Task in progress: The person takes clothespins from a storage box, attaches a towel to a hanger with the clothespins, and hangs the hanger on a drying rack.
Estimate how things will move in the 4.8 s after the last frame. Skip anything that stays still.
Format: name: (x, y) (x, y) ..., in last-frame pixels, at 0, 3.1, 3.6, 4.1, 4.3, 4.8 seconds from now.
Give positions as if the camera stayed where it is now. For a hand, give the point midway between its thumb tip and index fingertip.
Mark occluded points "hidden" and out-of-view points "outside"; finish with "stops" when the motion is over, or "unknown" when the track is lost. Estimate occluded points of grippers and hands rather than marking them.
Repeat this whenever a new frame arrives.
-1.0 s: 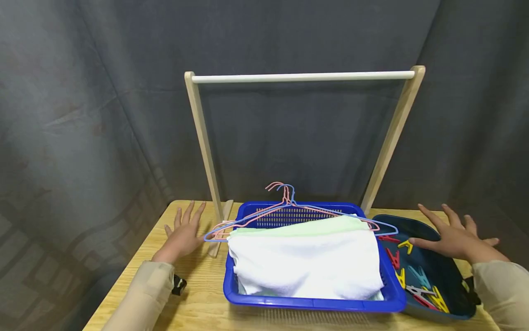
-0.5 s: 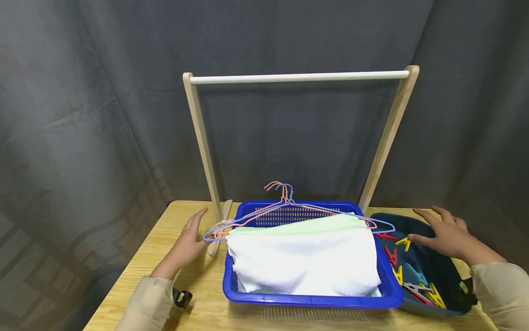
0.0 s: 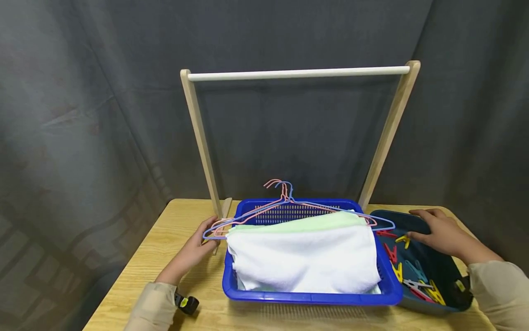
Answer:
left hand: (218, 230) (233, 229) stops

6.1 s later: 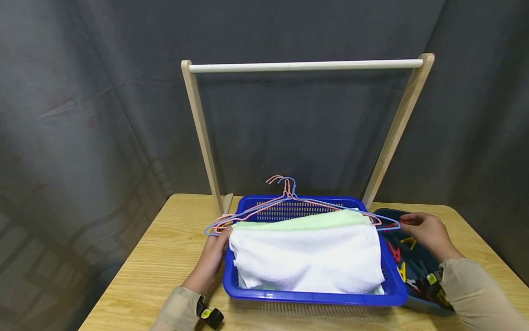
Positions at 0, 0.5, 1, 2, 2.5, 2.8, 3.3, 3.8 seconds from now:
blue wire hanger: (293, 198) (291, 197) (292, 197) (292, 197) (294, 193) (295, 191) (298, 188) (302, 185)
left hand: (233, 224) (224, 222) (220, 223) (221, 223) (222, 221) (225, 220) stops
right hand: (408, 225) (408, 225) (411, 225) (410, 223) (412, 221) (414, 220) (418, 219) (423, 213)

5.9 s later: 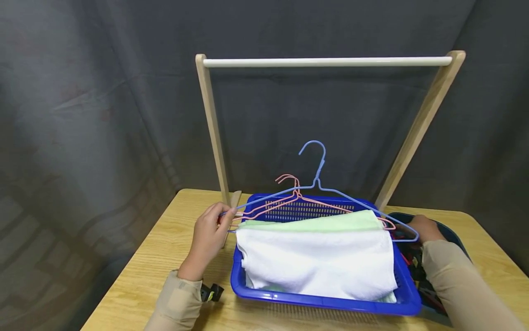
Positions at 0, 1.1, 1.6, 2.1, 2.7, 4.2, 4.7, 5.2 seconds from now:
blue wire hanger: (317, 186) (318, 187) (319, 187) (320, 187) (320, 186) (314, 173) stops
white towel: (317, 263) (317, 263) (316, 263) (316, 263) (316, 263) (315, 254) stops
red clothespin: hidden hidden hidden hidden (423, 215) (445, 204) (430, 208) (422, 211)
left hand: (235, 215) (235, 216) (235, 216) (234, 215) (235, 215) (221, 209) stops

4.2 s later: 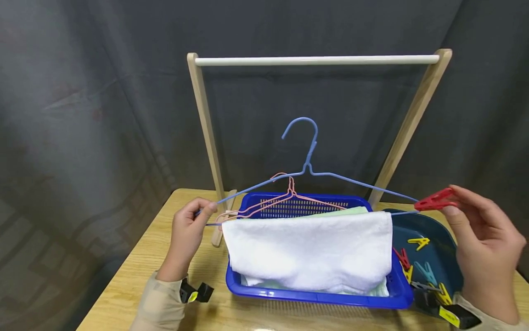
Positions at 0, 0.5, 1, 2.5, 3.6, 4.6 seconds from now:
blue wire hanger: (308, 171) (309, 170) (310, 171) (315, 177) stops
red clothespin: (435, 200) (421, 204) (413, 207) (398, 215) (388, 217) (386, 210)
right hand: (459, 196) (443, 202) (434, 207) (418, 213) (403, 214) (402, 209)

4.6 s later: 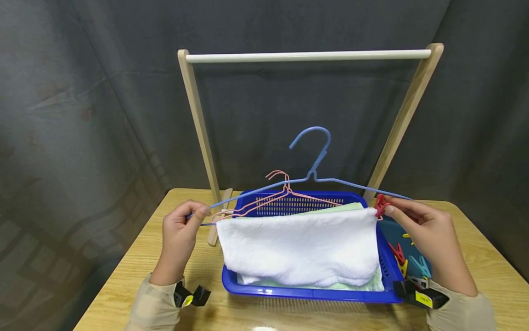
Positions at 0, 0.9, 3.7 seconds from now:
right hand: (397, 205) (408, 204) unknown

